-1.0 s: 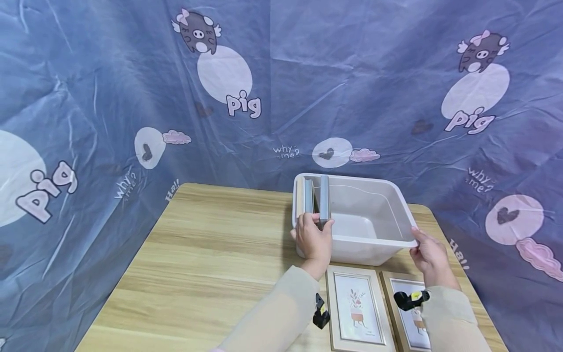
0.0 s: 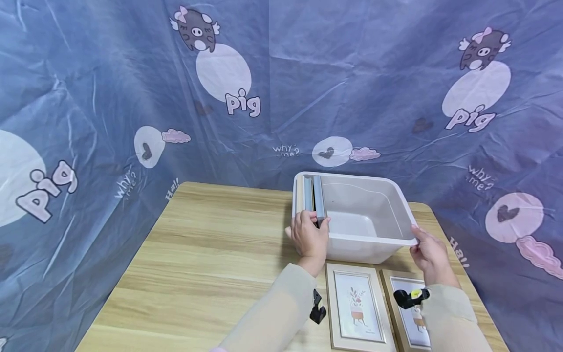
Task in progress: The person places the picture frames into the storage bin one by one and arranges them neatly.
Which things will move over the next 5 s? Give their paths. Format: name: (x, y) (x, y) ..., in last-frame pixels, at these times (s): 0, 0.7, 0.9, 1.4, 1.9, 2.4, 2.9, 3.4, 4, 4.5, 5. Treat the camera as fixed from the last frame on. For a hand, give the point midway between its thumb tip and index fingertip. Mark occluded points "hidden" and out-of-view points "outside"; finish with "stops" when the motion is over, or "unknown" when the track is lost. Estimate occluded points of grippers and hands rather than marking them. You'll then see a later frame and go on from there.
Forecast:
left hand: (329, 218) (327, 221) (327, 220) (327, 212) (313, 202) (301, 211) (301, 216) stops
right hand: (422, 227) (422, 227) (421, 227) (422, 227) (422, 227) (422, 227) (422, 227) (422, 228) (422, 225) (437, 224) (440, 248)

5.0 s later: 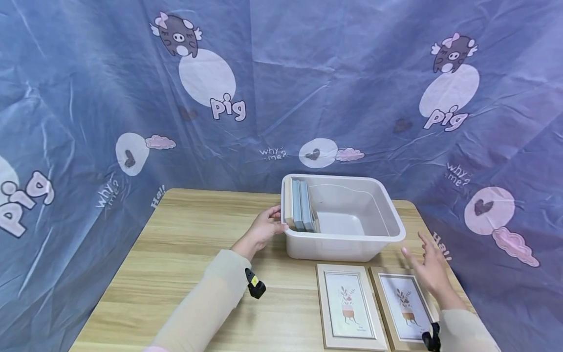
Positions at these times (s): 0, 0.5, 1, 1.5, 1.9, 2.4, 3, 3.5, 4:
light brown wooden picture frame: (406, 308) (406, 308) (406, 308) (406, 308) (408, 308) (408, 308) (420, 299) (427, 290) (443, 261)
right hand: (423, 243) (406, 264) (396, 272) (393, 277) (394, 277) (393, 277) (412, 265) (424, 264) (451, 248)

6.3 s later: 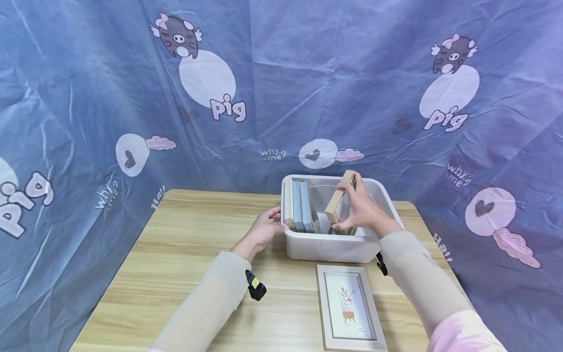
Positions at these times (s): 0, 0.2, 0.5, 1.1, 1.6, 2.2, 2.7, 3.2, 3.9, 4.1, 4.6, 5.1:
light brown wooden picture frame: (344, 202) (336, 204) (328, 205) (321, 207) (317, 207) stops
right hand: (342, 207) (336, 211) (330, 214) (326, 221) (324, 220) (323, 218) (327, 209) (333, 219) (336, 264) (336, 269) (335, 273) (339, 273)

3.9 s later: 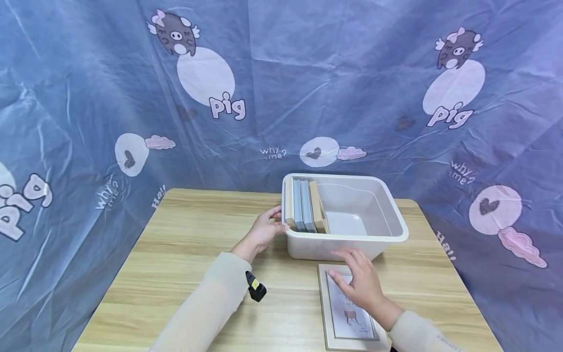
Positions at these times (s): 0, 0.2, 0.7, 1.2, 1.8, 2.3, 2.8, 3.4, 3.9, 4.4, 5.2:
cream white picture frame: (351, 307) (351, 307) (351, 307) (351, 307) (351, 307) (350, 306) (353, 301) (357, 293) (368, 265) (381, 215) (363, 191)
right hand: (337, 264) (337, 269) (337, 273) (341, 273) (339, 273) (340, 273) (346, 264) (355, 262) (371, 249) (386, 206) (363, 191)

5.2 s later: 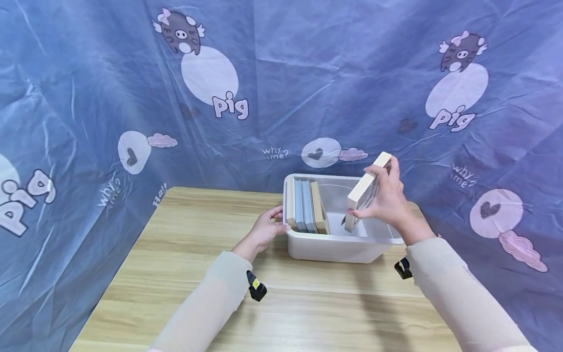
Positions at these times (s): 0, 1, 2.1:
cream white picture frame: (366, 192) (343, 205) (330, 207)
right hand: (365, 192) (344, 215) (335, 220)

